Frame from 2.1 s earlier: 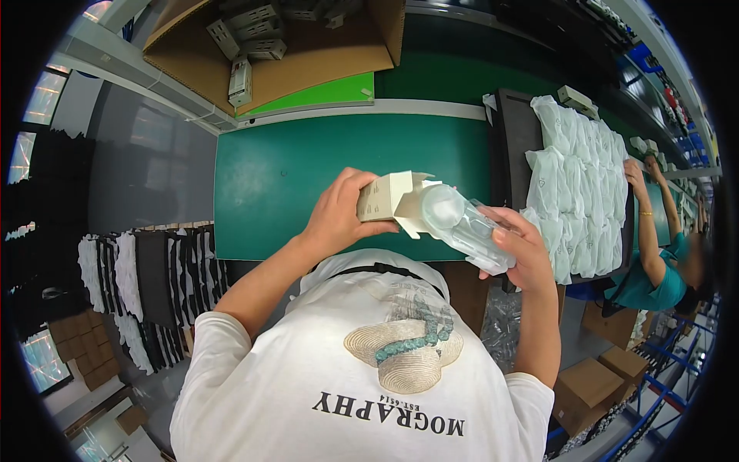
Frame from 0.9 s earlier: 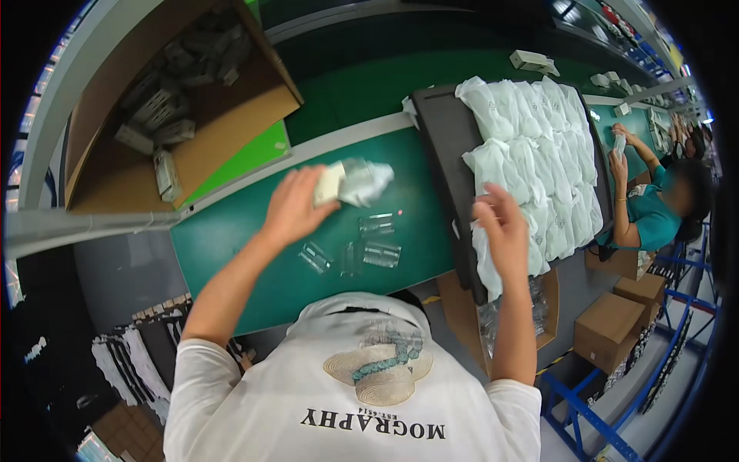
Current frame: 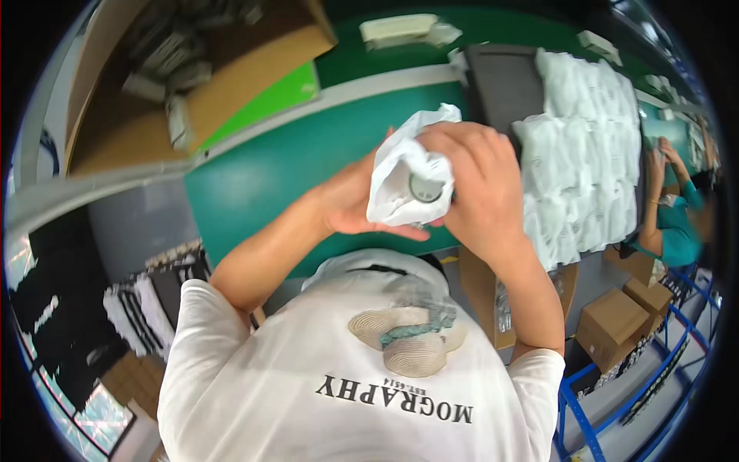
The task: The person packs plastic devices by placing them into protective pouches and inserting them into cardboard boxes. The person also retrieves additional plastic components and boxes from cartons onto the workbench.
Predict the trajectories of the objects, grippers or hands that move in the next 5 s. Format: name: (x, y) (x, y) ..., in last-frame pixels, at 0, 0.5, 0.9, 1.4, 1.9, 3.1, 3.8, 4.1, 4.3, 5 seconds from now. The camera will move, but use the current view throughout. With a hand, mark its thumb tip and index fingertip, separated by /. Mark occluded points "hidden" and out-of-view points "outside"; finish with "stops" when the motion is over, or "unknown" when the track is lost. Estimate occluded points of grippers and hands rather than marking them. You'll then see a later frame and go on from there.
small cream cardboard box: (178, 121) (178, 121) (178, 121) (178, 121) (178, 121) (242, 153) (351, 281) (360, 305) (364, 291) (349, 270)
device in white pouch: (412, 171) (284, 221) (289, 248) (281, 257) (298, 242) (324, 132) (362, 267) (372, 271) (382, 269) (415, 321)
clear plastic cover: (377, 214) (377, 214) (379, 208) (304, 246) (327, 234) (372, 134) (412, 228) (408, 234) (413, 243) (447, 282)
left hand: (400, 141)/(444, 172) (280, 190)/(299, 190) (296, 232)/(303, 222) (292, 236)/(308, 214) (308, 228)/(320, 202) (262, 167)/(232, 138) (363, 296)/(342, 240) (377, 321)/(361, 273) (378, 306)/(357, 260) (370, 283)/(337, 233)
right hand: (437, 177)/(431, 140) (356, 278)/(351, 273) (367, 229)/(372, 225) (315, 289)/(305, 288) (334, 264)/(326, 244) (349, 150)/(369, 113) (400, 271)/(406, 207) (406, 274)/(401, 220) (411, 273)/(420, 219) (460, 298)/(440, 259)

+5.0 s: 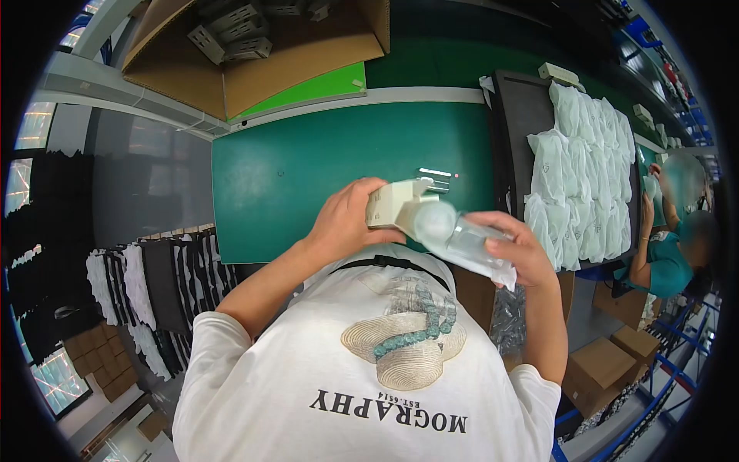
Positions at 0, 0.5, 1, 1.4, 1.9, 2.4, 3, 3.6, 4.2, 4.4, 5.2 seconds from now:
small cream cardboard box: (394, 206) (408, 212) (427, 61) (442, 39) (455, 34) stops
small cream cardboard box: (247, 49) (247, 49) (247, 49) (247, 49) (247, 49) (247, 49) (247, 49) (247, 49) (247, 49) (247, 49) (325, 131)
device in white pouch: (462, 240) (456, 238) (468, 61) (477, 46) (490, 44) stops
device in white pouch: (545, 164) (545, 164) (545, 164) (544, 155) (418, 138) (332, 177) (332, 193) (339, 247) (349, 154) (378, 133) (412, 147)
clear plastic cover: (475, 244) (448, 230) (447, 67) hidden hidden hidden hidden hidden hidden hidden hidden
clear plastic cover: (366, 196) (366, 196) (366, 196) (366, 196) (366, 196) (366, 196) (366, 196) (371, 242) (379, 173) (405, 159) (436, 168)
left hand: (400, 242)/(381, 182) (405, 240)/(414, 200) (430, 84)/(419, 59) (446, 58)/(445, 36) (430, 124)/(436, 138) (341, 155)/(348, 168) (329, 208)/(337, 176) (357, 233)/(372, 198) (334, 145)/(349, 145) (277, 78)/(272, 60) (295, 169)/(304, 150)
right hand: (494, 240)/(473, 213) (439, 233)/(436, 212) (557, 177)/(575, 163) (531, 173)/(551, 162) (428, 181)/(425, 151) (422, 184)/(424, 180) (358, 197)/(340, 162) (358, 227)/(322, 205) (347, 161)/(358, 143) (373, 134)/(382, 124) (412, 146)/(418, 139)

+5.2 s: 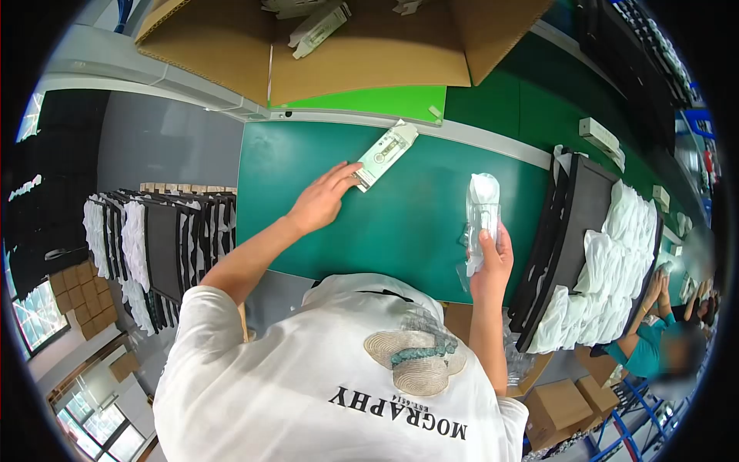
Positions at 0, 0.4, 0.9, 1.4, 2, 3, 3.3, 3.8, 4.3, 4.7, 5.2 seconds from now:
small cream cardboard box: (385, 155) (397, 149) (427, 307) (453, 311) (439, 291) (454, 315) (461, 318) (446, 295) (523, 106) (604, 161) (604, 161)
device in white pouch: (482, 222) (489, 240) (490, 221) (501, 238) (460, 269) (482, 297) (476, 289) (448, 285) (531, 114) (558, 116) (558, 116)
clear plastic cover: (485, 225) (493, 245) (494, 240) (506, 261) (482, 304) (494, 307) (481, 295) (451, 283) hidden hidden hidden
clear plastic cover: (480, 238) (480, 238) (480, 238) (480, 238) (480, 238) (480, 238) (480, 238) (480, 238) (480, 237) (513, 224) (493, 236)
left hand: (345, 196)/(361, 180) (394, 178)/(383, 144) (425, 314)/(433, 290) (442, 340)/(442, 295) (442, 313)/(448, 277) (440, 316)/(458, 292) (445, 318)/(463, 298) (431, 303)/(451, 277) (528, 123)/(531, 99) (535, 196)/(539, 185) (501, 244)/(498, 241)
right hand: (486, 230)/(490, 215) (497, 265)/(504, 246) (504, 290)/(517, 258) (512, 325)/(531, 291) (485, 375)/(508, 337) (510, 355)/(510, 328) (492, 343)/(498, 317) (459, 303)/(465, 288) (493, 253)/(497, 238) (532, 233)/(526, 226) (498, 271)/(506, 267)

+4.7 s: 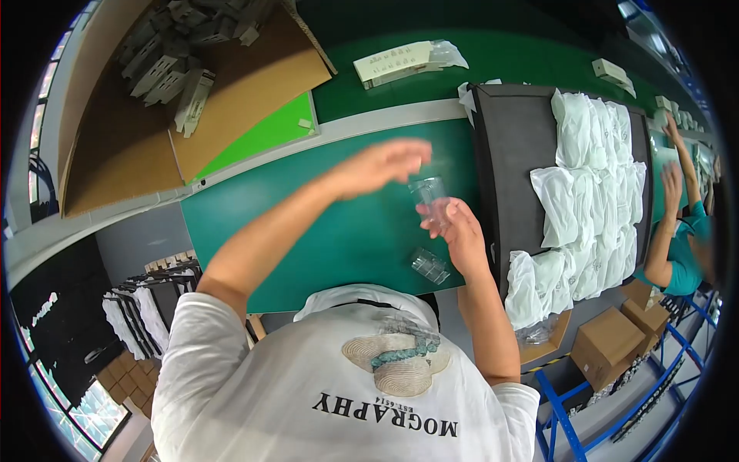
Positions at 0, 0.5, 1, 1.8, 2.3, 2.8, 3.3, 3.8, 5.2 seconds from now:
device in white pouch: (523, 290) (523, 290) (523, 290) (520, 288) (506, 302) (374, 263) (308, 288) (322, 276) (353, 188)
clear plastic cover: (431, 201) (401, 235) (466, 268) (545, 316) (547, 345) (476, 330) (315, 326) (325, 308) (356, 196)
left hand: (419, 169)/(429, 151) (397, 239)/(398, 235) (382, 222)/(387, 215) (523, 309)/(528, 304) (513, 332)/(522, 311) (383, 303)/(393, 274) (319, 345)/(338, 282) (325, 319)/(338, 280) (172, 109)/(179, 84)
right hand: (443, 208)/(436, 201) (404, 270)/(407, 265) (450, 299)/(453, 298) (542, 333)/(538, 326) (548, 360)/(545, 350) (475, 354)/(469, 346) (322, 348)/(317, 338) (331, 348)/(318, 344) (354, 203)/(363, 177)

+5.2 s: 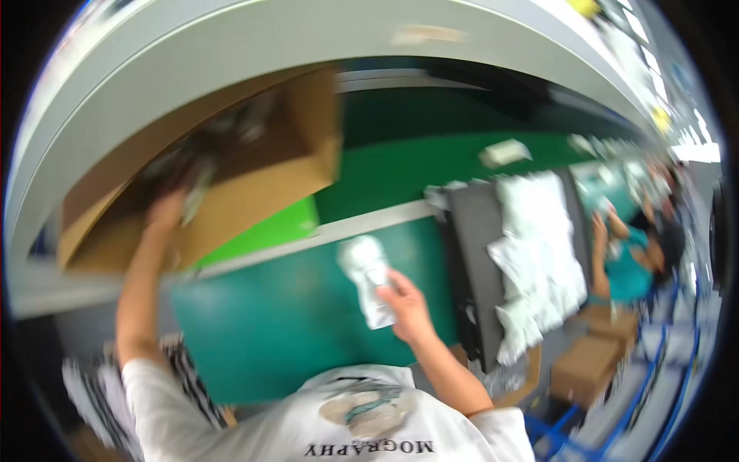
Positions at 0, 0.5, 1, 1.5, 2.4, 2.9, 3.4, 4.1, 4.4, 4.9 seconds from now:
small cream cardboard box: (196, 187) (239, 213) (393, 339) (428, 350) (426, 392) (410, 323) (402, 164) (409, 197) stops
device in white pouch: (368, 278) (398, 283) (459, 342) (430, 450) (469, 404) (459, 329) (431, 168) (444, 198) stops
device in white pouch: (512, 266) (512, 266) (512, 266) (512, 266) (512, 266) (512, 266) (505, 249) (335, 337) (328, 347) (334, 343)
clear plastic cover: (375, 284) (389, 288) (458, 330) (429, 414) (461, 373) (425, 315) hidden hidden hidden hidden
clear plastic cover: (380, 300) (380, 300) (380, 300) (380, 300) (380, 300) (380, 300) (380, 300) (380, 300) (375, 301) (343, 364)
left hand: (185, 190)/(195, 165) (231, 235)/(225, 209) (387, 358)/(371, 320) (407, 378)/(398, 343) (405, 390)/(412, 366) (392, 335)/(394, 303) (391, 171)/(387, 148) (317, 319)/(330, 314) (321, 341)/(321, 328) (329, 347)/(344, 327)
right hand: (379, 289)/(379, 269) (393, 290)/(385, 271) (464, 339)/(472, 307) (425, 419)/(443, 398) (454, 384)/(449, 364) (484, 325)/(489, 306) (508, 260)/(519, 237) (391, 339)/(393, 328) (371, 310)/(383, 290) (345, 380)/(349, 353)

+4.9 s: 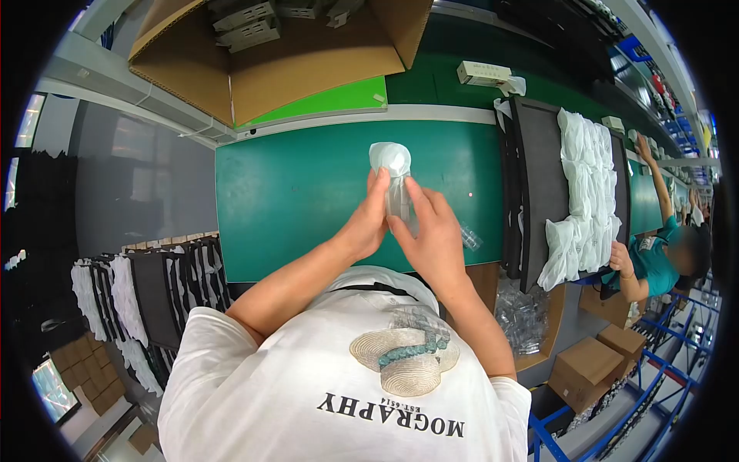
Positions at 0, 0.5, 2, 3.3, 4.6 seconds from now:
small cream cardboard box: (248, 36) (248, 36) (369, 107) (450, 234) (425, 222)
device in white pouch: (393, 182) (387, 157) (463, 191) (481, 183) (500, 244)
clear plastic cover: (400, 201) (395, 173) (465, 202) (496, 210) (511, 247)
left hand: (392, 171)/(407, 167) (387, 153)/(394, 154) (357, 99)/(373, 80) (469, 267)/(462, 221) (437, 250)/(459, 208)
right hand: (397, 219)/(413, 179) (395, 183)/(411, 152) (470, 202)/(467, 192) (500, 229)/(510, 194) (524, 252)/(522, 232)

